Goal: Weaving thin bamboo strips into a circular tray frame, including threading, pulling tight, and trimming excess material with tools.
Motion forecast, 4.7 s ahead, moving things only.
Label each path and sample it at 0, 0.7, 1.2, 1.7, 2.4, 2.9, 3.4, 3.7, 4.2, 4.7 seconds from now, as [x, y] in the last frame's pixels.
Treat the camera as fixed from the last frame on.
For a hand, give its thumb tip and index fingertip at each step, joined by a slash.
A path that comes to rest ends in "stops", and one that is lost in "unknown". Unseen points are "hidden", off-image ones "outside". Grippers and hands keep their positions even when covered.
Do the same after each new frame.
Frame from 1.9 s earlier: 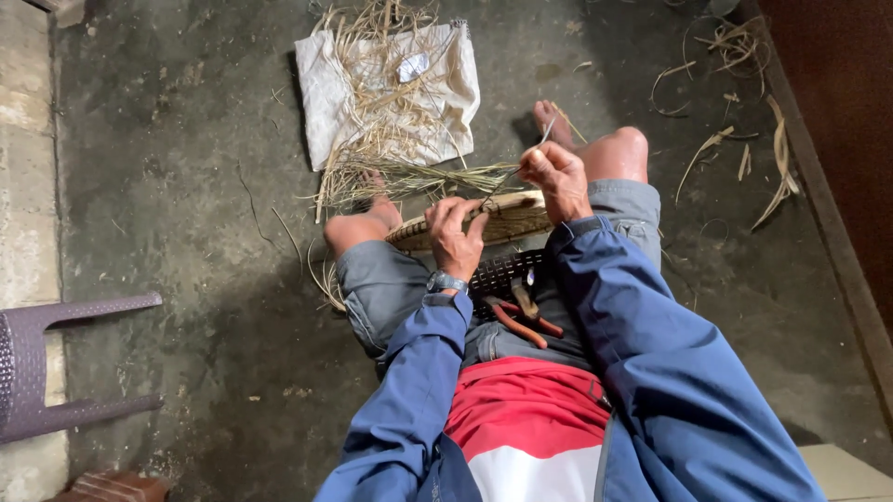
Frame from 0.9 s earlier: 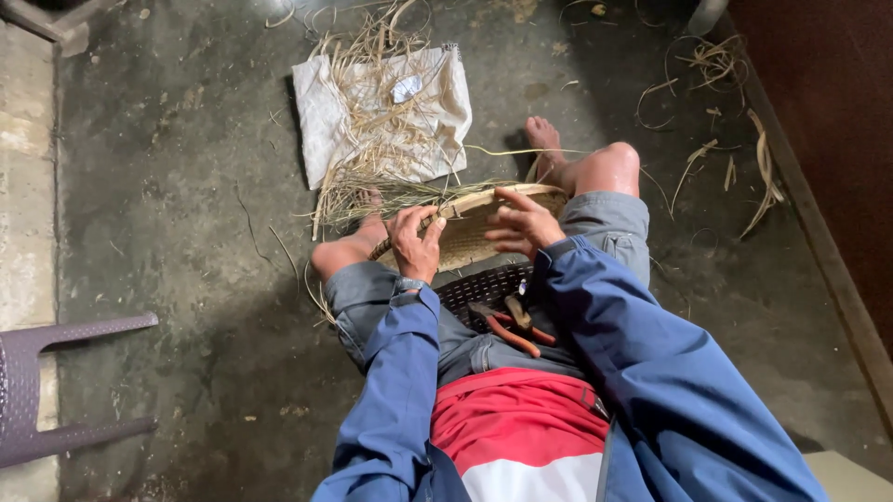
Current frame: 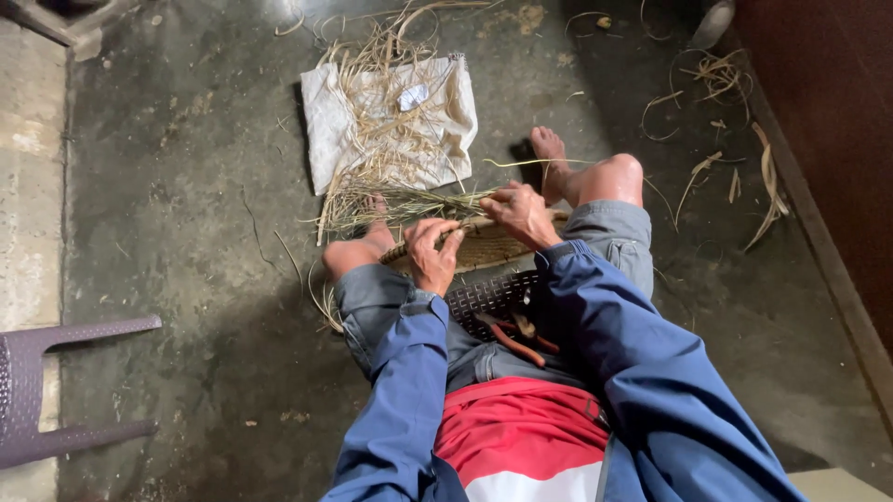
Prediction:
long thin bamboo lacing strip: [527, 163] [543, 163] [549, 166] [542, 167] [548, 170] [551, 167] [549, 174] [545, 164] [534, 163] [537, 181]
left hand: [459, 229]/[456, 225] [471, 233]/[468, 229] [468, 244]/[462, 232] [453, 230]/[453, 231] [476, 247]/[474, 230] [479, 248]/[476, 234] [475, 250]/[470, 237] [473, 251]/[468, 234] [474, 248]/[472, 239] [466, 244]/[464, 235]
right hand: [481, 201]/[485, 200] [489, 189]/[495, 196] [480, 214]/[489, 212] [475, 221]/[487, 220] [477, 222]/[488, 224] [497, 212]/[504, 215] [537, 189]/[541, 193] [499, 203]/[504, 212] [502, 205]/[514, 219] [521, 207]/[530, 212]

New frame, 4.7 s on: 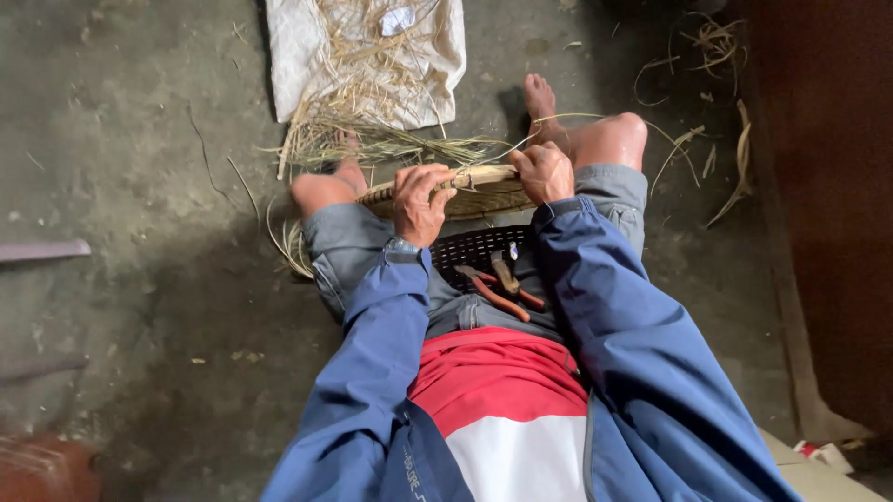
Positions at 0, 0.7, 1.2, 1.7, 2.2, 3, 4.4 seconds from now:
round woven bamboo tray: [458, 191] [442, 194] [439, 190] [434, 191] stops
long thin bamboo lacing strip: [533, 128] [501, 150] [496, 147] [488, 144] [480, 149] [484, 160] [498, 164]
small wooden-handled knife: [502, 271] [502, 271] [496, 267] [503, 260] [516, 261] [506, 218] [496, 203]
left hand: [454, 188]/[453, 178] [441, 186]/[438, 175] [452, 179]/[465, 186] [446, 169]/[470, 182] [437, 166]/[463, 180] [446, 177]/[464, 186] [488, 197]/[475, 211]
right hand: [513, 156]/[521, 162] [501, 235]/[501, 228] [482, 269]/[487, 254] [477, 281]/[500, 273] [488, 266]/[508, 266] [487, 221]/[481, 226] [488, 201]/[478, 177]

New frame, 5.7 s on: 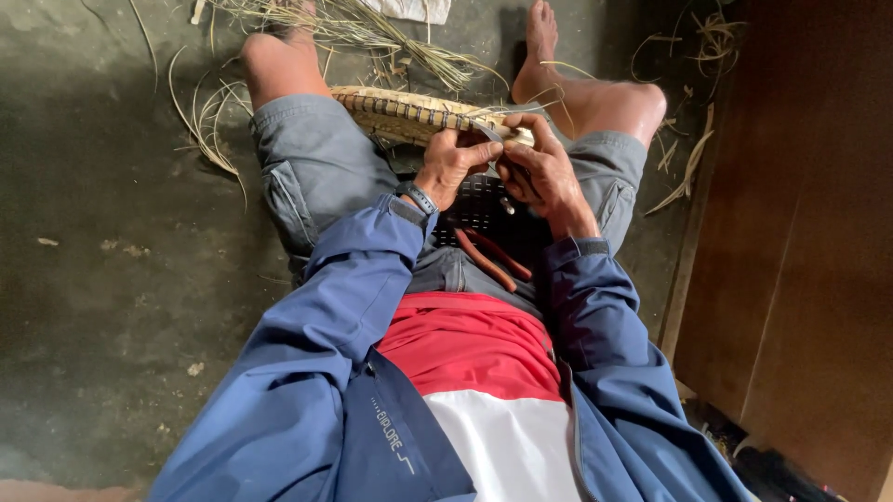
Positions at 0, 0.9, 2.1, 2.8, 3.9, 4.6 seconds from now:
small wooden-handled knife: [505, 151] [536, 147] [498, 175] [478, 199] [502, 197] [502, 197]
left hand: [510, 144]/[497, 142] [494, 132]/[489, 143] [491, 156]/[467, 139] [468, 128]/[466, 135] [460, 98]/[474, 119] [468, 100]/[483, 123]
right hand: [507, 147]/[507, 118] [543, 153]/[532, 128] [501, 196]/[492, 187] [469, 204]/[472, 195] [541, 144]/[537, 140] [496, 118]/[519, 109]

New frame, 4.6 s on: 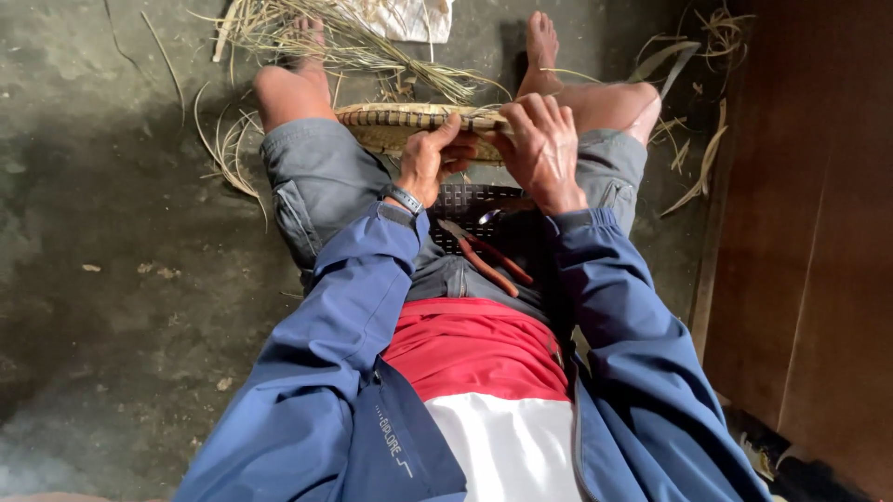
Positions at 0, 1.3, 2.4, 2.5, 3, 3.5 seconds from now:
long thin bamboo lacing strip: [502, 114] [504, 122] [486, 85] [477, 80] [461, 81] [461, 89]
left hand: [458, 112]/[476, 133] [461, 136]/[467, 148] [476, 106]/[477, 114] [469, 101]/[466, 107] [453, 101]/[450, 109] [456, 120]/[460, 116]
right hand: [487, 127]/[508, 117] [535, 123]/[526, 105] [562, 140]/[554, 135] [559, 157]/[553, 152] [534, 195]/[529, 184] [484, 209]/[488, 194]

